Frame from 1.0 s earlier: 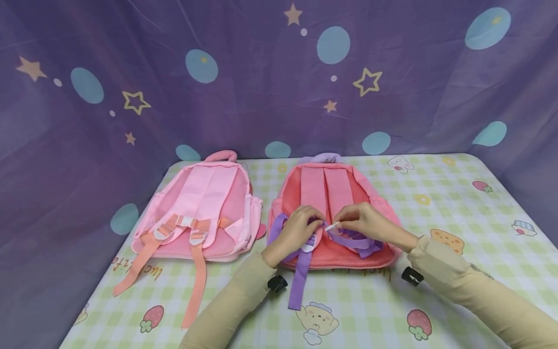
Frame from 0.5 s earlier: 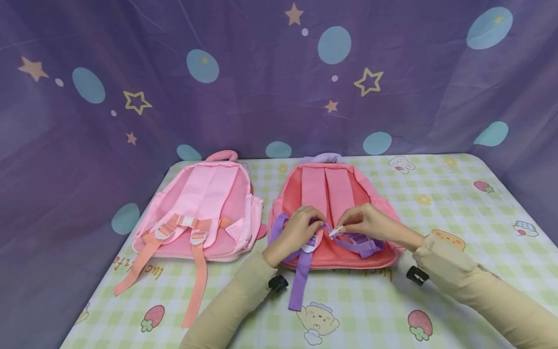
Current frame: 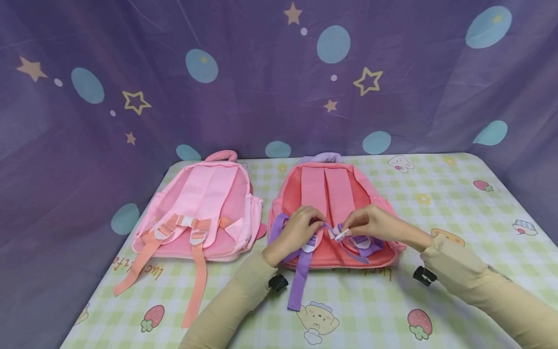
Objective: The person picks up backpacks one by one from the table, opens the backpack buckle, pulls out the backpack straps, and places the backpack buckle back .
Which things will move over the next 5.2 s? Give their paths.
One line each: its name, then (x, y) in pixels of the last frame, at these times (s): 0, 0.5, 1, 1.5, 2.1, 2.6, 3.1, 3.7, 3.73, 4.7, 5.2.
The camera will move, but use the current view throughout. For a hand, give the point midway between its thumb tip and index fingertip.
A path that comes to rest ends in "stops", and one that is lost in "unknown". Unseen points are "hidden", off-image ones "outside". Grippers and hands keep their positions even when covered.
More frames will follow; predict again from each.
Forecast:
left hand: (319, 221) (327, 229) (329, 233) (323, 225) (319, 220) (315, 217) (313, 217) (313, 221) (314, 221) (315, 227) (318, 230)
right hand: (338, 233) (339, 232) (339, 232) (339, 233) (340, 235) (340, 238) (340, 241) (345, 252) (345, 252) (344, 256) (350, 248)

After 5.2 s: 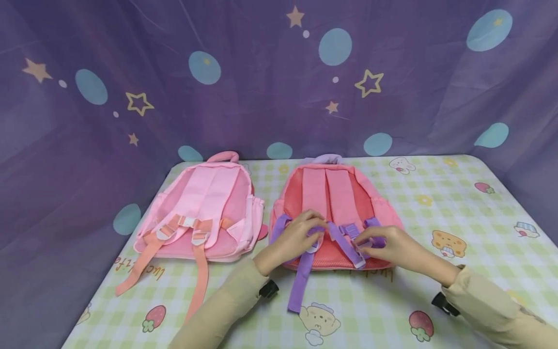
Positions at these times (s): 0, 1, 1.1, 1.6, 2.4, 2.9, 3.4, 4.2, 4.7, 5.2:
coral backpack with purple straps: (333, 211) (334, 212) (333, 212) (333, 212) (334, 212) (348, 212) (364, 210) (387, 208) (400, 208) (415, 205)
left hand: (320, 231) (296, 249) (295, 251) (292, 256) (295, 255) (310, 253) (326, 251) (350, 248) (364, 246) (380, 247)
right hand: (352, 249) (365, 243) (365, 244) (364, 248) (369, 249) (385, 248) (404, 249) (433, 247) (447, 244) (463, 245)

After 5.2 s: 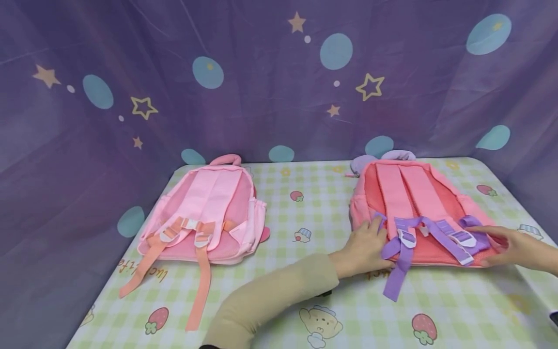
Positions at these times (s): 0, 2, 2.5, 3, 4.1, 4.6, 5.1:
coral backpack with purple straps: (417, 207) (452, 209) stops
left hand: (382, 249) (418, 254) (392, 245) (353, 229) (264, 215) (230, 220) (202, 226)

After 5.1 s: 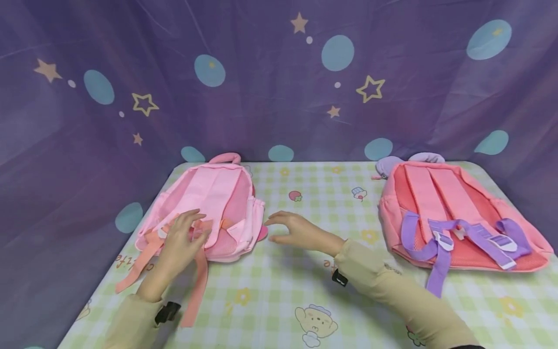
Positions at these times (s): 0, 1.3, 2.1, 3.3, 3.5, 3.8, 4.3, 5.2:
light pink backpack with peach straps: (202, 209) (205, 210) (210, 210) (241, 212) (247, 211) (258, 210) (272, 209) (300, 209)
left hand: (201, 224) (161, 230) (167, 232) (201, 236) (208, 236) (219, 237) (234, 237) (264, 240)
right hand: (261, 232) (226, 239) (230, 245) (269, 246) (276, 246) (288, 246) (304, 245) (337, 246)

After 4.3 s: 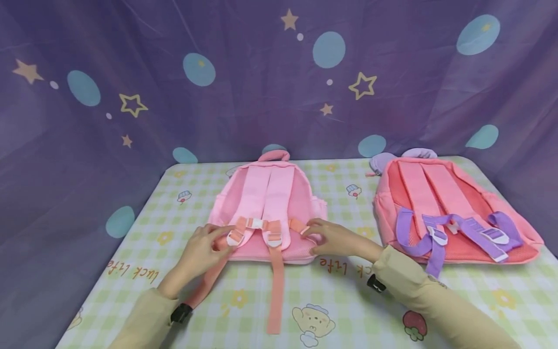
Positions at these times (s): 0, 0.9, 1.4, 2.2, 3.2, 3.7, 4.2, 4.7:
light pink backpack with peach straps: (266, 209) (294, 208) (307, 208) stops
left hand: (228, 239) (258, 240) (272, 242) (275, 243) (279, 228) (288, 219) (292, 218) (294, 220)
right hand: (300, 245) (332, 245) (347, 244) (350, 244) (340, 227) (321, 222) (310, 221) (304, 223)

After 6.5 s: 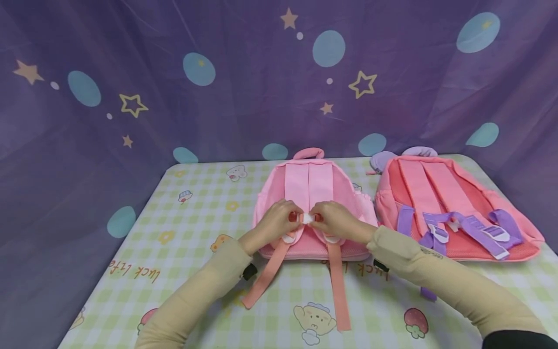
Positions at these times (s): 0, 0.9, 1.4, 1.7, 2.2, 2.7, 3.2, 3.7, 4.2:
left hand: (296, 219) (297, 220) (294, 220) (292, 218) (289, 217) (286, 212) stops
right hand: (303, 222) (303, 223) (308, 222) (312, 221) (316, 220) (315, 223) (313, 224) (306, 211) (299, 208)

